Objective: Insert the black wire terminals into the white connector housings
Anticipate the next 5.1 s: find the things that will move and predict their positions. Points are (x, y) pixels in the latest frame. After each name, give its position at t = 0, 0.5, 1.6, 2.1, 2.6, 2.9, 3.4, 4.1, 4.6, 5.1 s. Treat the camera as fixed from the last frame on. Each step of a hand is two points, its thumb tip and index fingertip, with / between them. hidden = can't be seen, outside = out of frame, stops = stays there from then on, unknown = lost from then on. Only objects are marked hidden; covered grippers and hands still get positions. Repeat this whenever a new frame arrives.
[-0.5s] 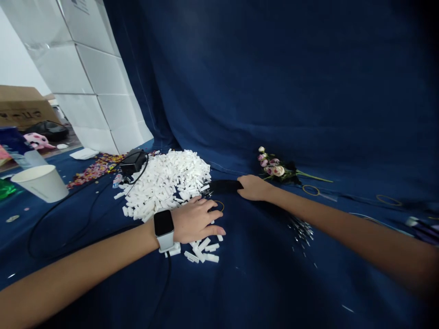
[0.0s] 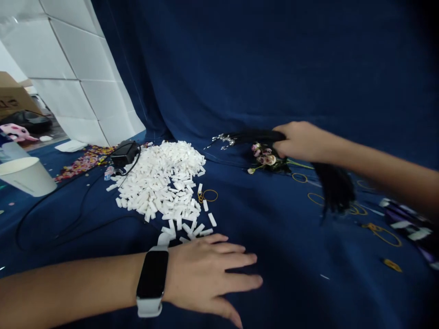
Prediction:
bundle of black wires: (292, 146) (262, 289) (235, 296) stops
white connector housing: hidden hidden hidden hidden hidden (208, 234) (209, 241) (208, 245) (207, 246) (213, 262)
black wire with metal terminal: hidden hidden hidden hidden (240, 233) (240, 224) (230, 237) (228, 243) (225, 245) (221, 252)
left hand: outside/(260, 274) (203, 217)/(208, 208) (199, 236)/(198, 221) (210, 217)/(210, 214) (207, 214)/(207, 219) (212, 239)/(207, 234) (219, 256)/(213, 243) (222, 263)/(212, 246) (219, 267)/(210, 250) (219, 253)/(217, 256)
right hand: (261, 144)/(264, 139) (276, 302)/(254, 271) unknown

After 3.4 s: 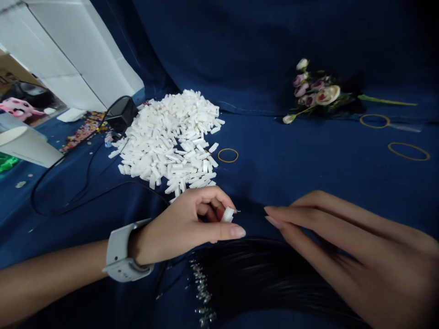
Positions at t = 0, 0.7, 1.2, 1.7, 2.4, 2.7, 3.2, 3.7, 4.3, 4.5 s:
white connector housing: (228, 215) (227, 220) (226, 221) (234, 240) (228, 218) (228, 217) (229, 215) (228, 215) (227, 211) (226, 211)
black wire with metal terminal: (262, 213) (257, 219) (252, 222) (246, 230) (257, 215) (259, 215) (257, 205) (259, 206) hidden hidden
black wire with metal terminal: hidden hidden hidden hidden hidden hidden (249, 253) (254, 217) (258, 212) (260, 201)
left hand: (244, 236)/(234, 218) (248, 244)/(233, 221) (243, 247)/(229, 225) (244, 230)/(239, 233) (235, 214)/(234, 212) (234, 213)/(237, 212) (234, 209)/(236, 209) (234, 210)/(234, 210) (232, 205)/(232, 203) (233, 204)/(231, 204)
right hand: (283, 220)/(265, 219) (260, 250)/(251, 234) (264, 228)/(259, 233) (269, 239)/(257, 247) (249, 261)/(251, 285) (245, 260)/(248, 277) (258, 244)/(259, 263) (271, 225)/(263, 227) (271, 209)/(266, 216) (270, 198)/(270, 204)

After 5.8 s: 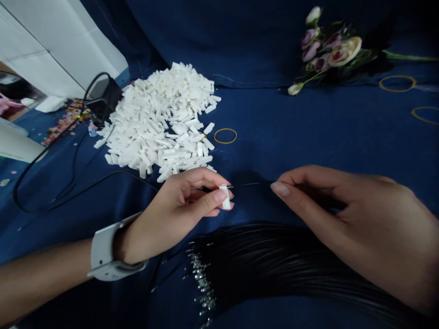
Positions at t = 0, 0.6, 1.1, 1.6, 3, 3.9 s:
white connector housing: (225, 197) (224, 197) (224, 196) (231, 210) (227, 200) (229, 208)
black wire with metal terminal: (262, 184) (262, 183) (261, 183) (245, 206) hidden hidden
black wire with metal terminal: hidden hidden hidden hidden (257, 199) (247, 204)
left hand: (235, 191)/(231, 188) (235, 190)/(230, 188) (234, 189)/(230, 189) (235, 205)/(240, 206) (235, 194)/(234, 193) (236, 203)/(238, 203)
right hand: (272, 181)/(276, 196) (278, 184)/(279, 196) (272, 184)/(274, 198) (261, 211)/(253, 218) (274, 198)/(266, 203) (263, 207)/(255, 214)

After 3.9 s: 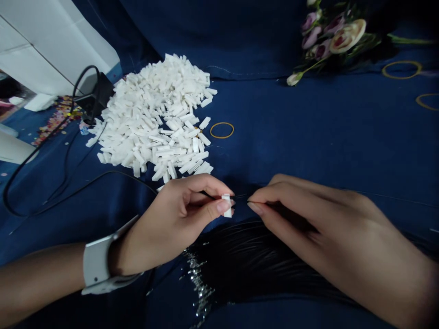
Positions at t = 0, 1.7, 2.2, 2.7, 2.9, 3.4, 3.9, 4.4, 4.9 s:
white connector housing: (226, 206) (223, 194) (221, 193) (221, 195) (221, 195) (222, 199) (225, 203) (228, 205) (224, 196)
black wire with metal terminal: hidden hidden hidden hidden (265, 196) (263, 199) (253, 205) (242, 210) hidden
left hand: (233, 200)/(235, 200) (234, 192)/(231, 187) (232, 193)/(228, 187) (232, 195)/(226, 189) (230, 194)/(224, 189) (232, 195)/(228, 195) (234, 201)/(232, 201) (237, 203)/(235, 200) (235, 197)/(233, 191)

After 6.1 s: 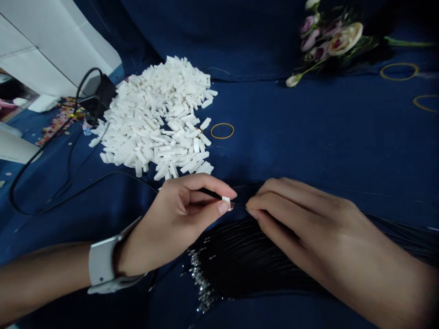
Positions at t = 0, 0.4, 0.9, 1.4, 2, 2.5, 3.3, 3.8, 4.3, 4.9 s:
white connector housing: (226, 203) (224, 196) (220, 194) (223, 199) (224, 200) (224, 199) (226, 193) (213, 183) (220, 187) (219, 195)
black wire with metal terminal: hidden (236, 249) (262, 202) (253, 209) (253, 210) (253, 212) (241, 204) hidden hidden hidden
left hand: (233, 201)/(236, 196) (232, 196)/(233, 188) (230, 195)/(230, 187) (232, 199)/(232, 192) (232, 199)/(232, 192) (233, 199)/(232, 192) (231, 199)/(230, 170) (208, 187)/(217, 194) (231, 198)/(229, 182) (229, 208)/(225, 189)
right hand: (257, 217)/(251, 217) (246, 241)/(256, 264) (272, 197)/(274, 212) (266, 203)/(267, 221) (269, 204)/(265, 225) (275, 208)/(268, 227) (256, 218)/(244, 220) (271, 276)/(260, 299) unknown

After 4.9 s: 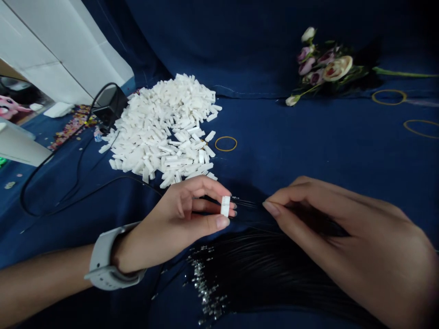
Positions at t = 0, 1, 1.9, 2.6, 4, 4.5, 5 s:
white connector housing: (225, 207) (227, 209) (231, 218) (235, 221) (230, 217) (230, 219) (232, 225)
black wire with metal terminal: (259, 203) (258, 207) (249, 216) (249, 216) hidden hidden hidden
black wire with metal terminal: hidden hidden hidden hidden (246, 250) (250, 217) (246, 221)
left hand: (235, 220)/(231, 200) (236, 221)/(234, 204) (238, 227)/(243, 211) (240, 233)/(246, 217) (240, 217)/(240, 207) (242, 219)/(239, 208) (244, 225)/(242, 219)
right hand: (280, 203)/(271, 211) (274, 205)/(268, 213) (262, 220)/(257, 229) (268, 227)/(258, 231) (277, 266)/(247, 249) (270, 224)/(257, 235) (265, 225)/(253, 234)

